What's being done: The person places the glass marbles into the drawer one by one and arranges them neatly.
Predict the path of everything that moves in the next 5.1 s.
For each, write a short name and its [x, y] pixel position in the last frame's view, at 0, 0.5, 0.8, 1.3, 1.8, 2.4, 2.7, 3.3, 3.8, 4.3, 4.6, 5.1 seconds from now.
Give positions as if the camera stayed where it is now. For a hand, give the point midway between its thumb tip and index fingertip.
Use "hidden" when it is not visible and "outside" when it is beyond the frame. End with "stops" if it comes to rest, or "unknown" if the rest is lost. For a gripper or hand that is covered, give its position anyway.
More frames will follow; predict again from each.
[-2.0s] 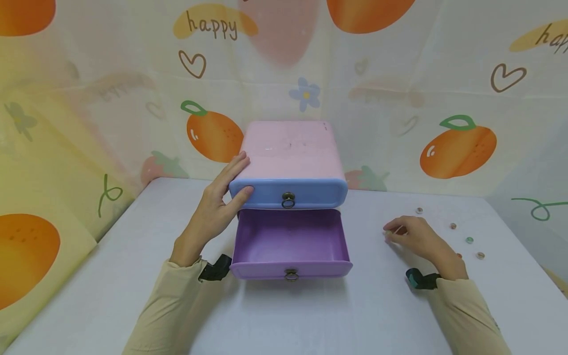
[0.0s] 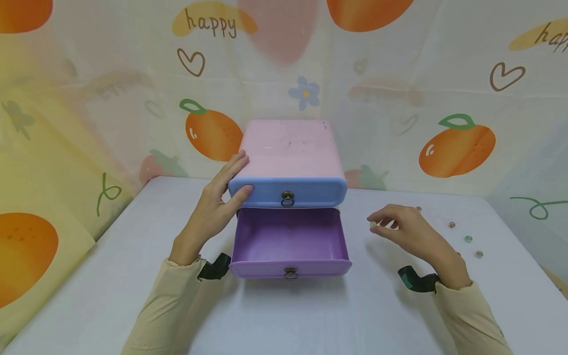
pale yellow glass marble: [373, 224] [368, 223] [366, 222] [359, 219] [354, 220] [342, 226] [336, 228] [319, 229] [310, 229] [308, 232] stops
right hand: [364, 226] [360, 224] [357, 224] [351, 222] [347, 223] [336, 229] [330, 231] [313, 232] [304, 232] stops

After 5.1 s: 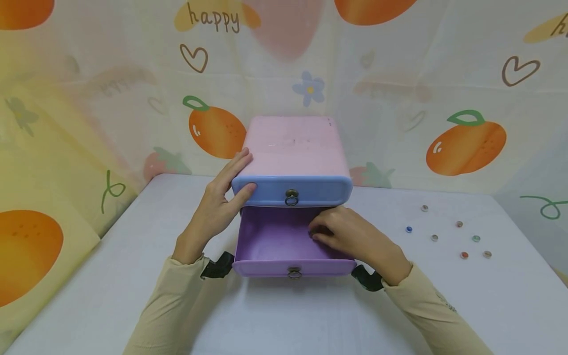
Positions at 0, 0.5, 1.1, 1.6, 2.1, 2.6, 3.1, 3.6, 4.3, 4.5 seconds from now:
right hand: [307, 235] [308, 233] [322, 231] [340, 230] [360, 227] [366, 225] [372, 223] [378, 223] [384, 224] [387, 223]

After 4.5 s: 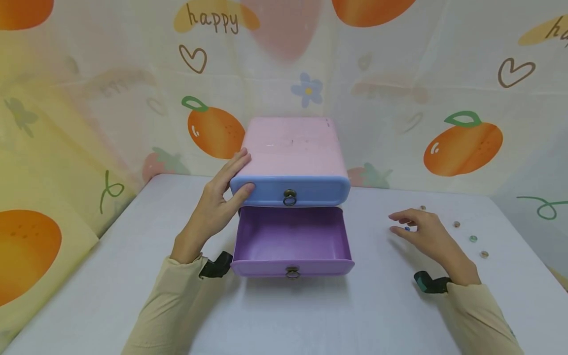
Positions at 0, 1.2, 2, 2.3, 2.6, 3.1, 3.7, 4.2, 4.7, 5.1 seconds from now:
blue glass marble: [407, 229] [407, 229] [406, 231] [405, 232] [405, 232] [403, 229] [401, 227] [395, 224] [390, 222] [384, 221]
right hand: [385, 223] [396, 230] [398, 235] [397, 236] [395, 235] [394, 232] [390, 229] [386, 225] [381, 224] [376, 223]

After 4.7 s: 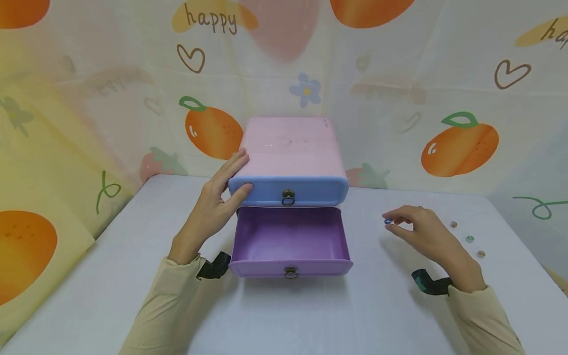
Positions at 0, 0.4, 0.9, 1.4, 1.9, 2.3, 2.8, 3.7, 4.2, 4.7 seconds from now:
blue glass marble: [388, 222] [382, 221] [377, 220] [372, 220] [361, 224] [356, 226] [345, 227] [320, 225] [313, 226] [310, 229]
right hand: [379, 224] [374, 224] [369, 223] [364, 224] [355, 229] [348, 230] [337, 231] [314, 228] [308, 228] [304, 230]

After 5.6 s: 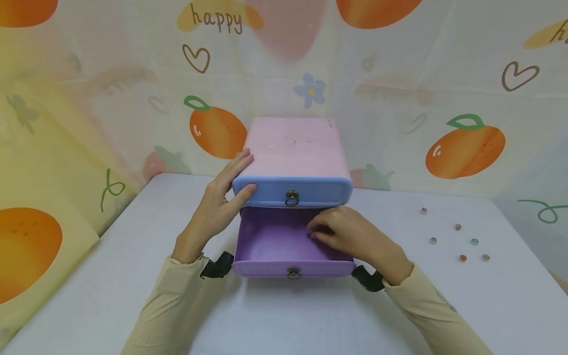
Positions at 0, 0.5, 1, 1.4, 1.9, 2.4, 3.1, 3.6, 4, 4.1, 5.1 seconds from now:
right hand: [305, 234] [315, 231] [329, 225] [343, 226] [354, 232] [360, 241] [371, 238] [380, 235] [387, 233] [388, 233] [408, 232]

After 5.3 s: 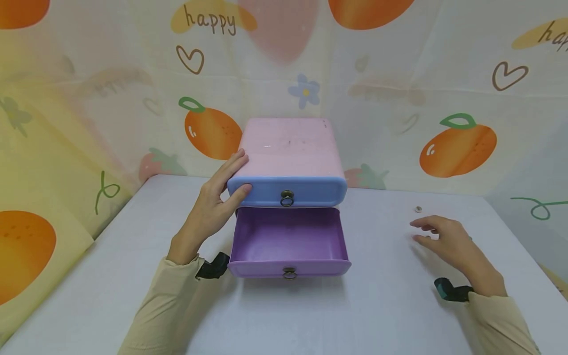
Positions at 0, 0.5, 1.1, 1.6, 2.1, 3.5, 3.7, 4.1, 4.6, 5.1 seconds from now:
clear whitish glass marble: [428, 238] [428, 238] [428, 238] [427, 239] [425, 241] [418, 235] [416, 233] [409, 230] [401, 228] [397, 228]
right hand: [406, 232] [411, 235] [418, 239] [418, 242] [417, 244] [408, 237] [406, 236] [399, 232] [392, 229] [387, 230]

